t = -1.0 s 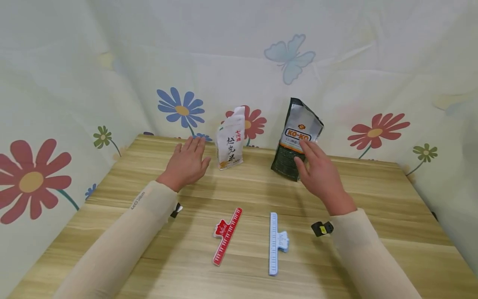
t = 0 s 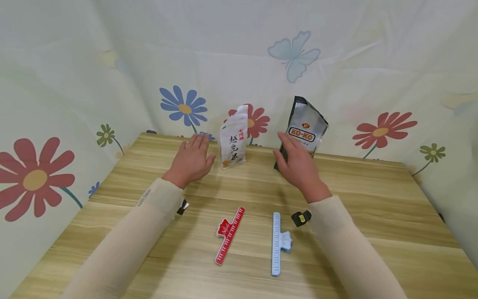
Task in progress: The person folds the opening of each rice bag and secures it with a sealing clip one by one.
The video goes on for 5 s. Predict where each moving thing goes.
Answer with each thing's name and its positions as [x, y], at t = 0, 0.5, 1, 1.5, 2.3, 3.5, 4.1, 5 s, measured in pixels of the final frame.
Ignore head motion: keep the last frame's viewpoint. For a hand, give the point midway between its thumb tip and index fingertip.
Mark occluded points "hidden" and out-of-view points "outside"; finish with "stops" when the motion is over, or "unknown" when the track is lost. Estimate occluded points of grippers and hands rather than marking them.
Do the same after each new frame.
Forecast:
white rice bag: [234, 139] [234, 139] [234, 139] [234, 139] [239, 146] [252, 161] [262, 171] [264, 176]
left hand: [207, 145] [211, 144] [213, 139] [216, 135] [224, 142] [237, 147] [247, 158] [250, 157]
right hand: [270, 142] [262, 137] [254, 133] [248, 129] [245, 126] [260, 135] [271, 146] [265, 150]

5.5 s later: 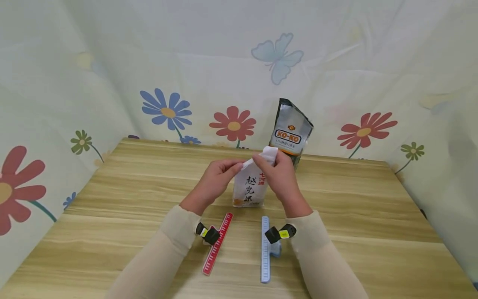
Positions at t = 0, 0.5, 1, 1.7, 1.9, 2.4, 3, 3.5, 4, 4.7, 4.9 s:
left hand: [241, 164] [243, 165] [243, 168] [243, 166] [243, 167] [239, 169] [222, 195] [215, 213] [209, 224] [207, 231] [209, 230]

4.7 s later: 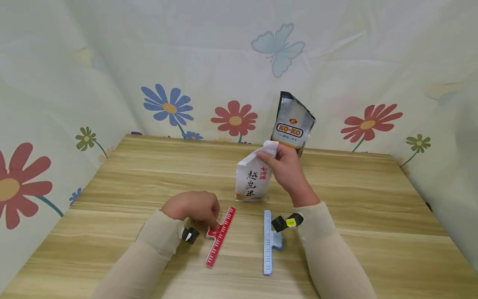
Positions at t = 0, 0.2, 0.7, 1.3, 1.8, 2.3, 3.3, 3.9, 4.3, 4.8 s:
red sealing clip: [220, 237] [219, 236] [217, 228] [223, 216] [223, 194] [221, 183] [218, 179] [219, 180] [221, 181] [225, 180]
left hand: [209, 225] [211, 224] [216, 218] [217, 212] [217, 190] [213, 180] [210, 177] [211, 177] [213, 177] [217, 177]

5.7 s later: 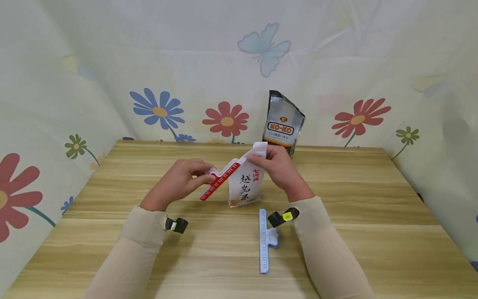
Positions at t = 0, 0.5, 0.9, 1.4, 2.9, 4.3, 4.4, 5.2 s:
red sealing clip: [220, 179] [222, 178] [224, 176] [225, 175] [231, 170] [234, 168] [234, 168] [238, 164]
left hand: [213, 176] [214, 174] [217, 173] [219, 171] [224, 167] [228, 163] [228, 162] [231, 160]

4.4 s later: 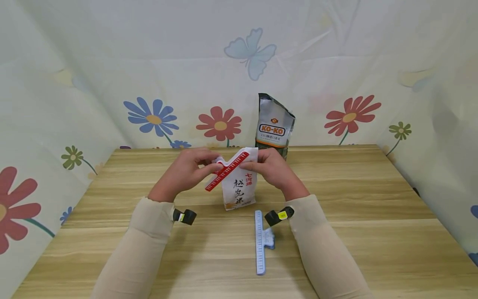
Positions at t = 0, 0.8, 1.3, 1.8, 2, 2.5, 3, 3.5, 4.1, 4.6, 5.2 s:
red sealing clip: [226, 170] [229, 167] [231, 165] [233, 163] [234, 163] [235, 162] [237, 161] [238, 161] [238, 156] [236, 157] [231, 155]
left hand: [220, 165] [223, 163] [223, 162] [225, 160] [226, 159] [227, 157] [229, 156] [229, 156] [227, 165] [226, 180] [219, 179]

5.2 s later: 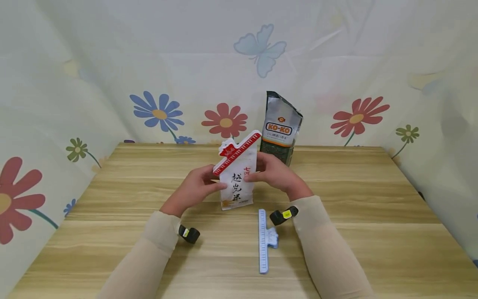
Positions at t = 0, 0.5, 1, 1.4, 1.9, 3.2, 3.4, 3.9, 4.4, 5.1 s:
white rice bag: [238, 178] [217, 178] [191, 182] [177, 189] [173, 190] [172, 197] stops
red sealing clip: [237, 153] [221, 147] [194, 145] [179, 154] [176, 158] [181, 170] [181, 170] [182, 170] [183, 170] [186, 167]
left hand: [224, 177] [203, 172] [178, 171] [165, 178] [161, 182] [163, 189] [163, 189] [165, 185] [172, 179] [185, 175]
right hand: [238, 167] [223, 166] [199, 167] [186, 173] [184, 175] [181, 190] [182, 191] [188, 186] [192, 181] [199, 175]

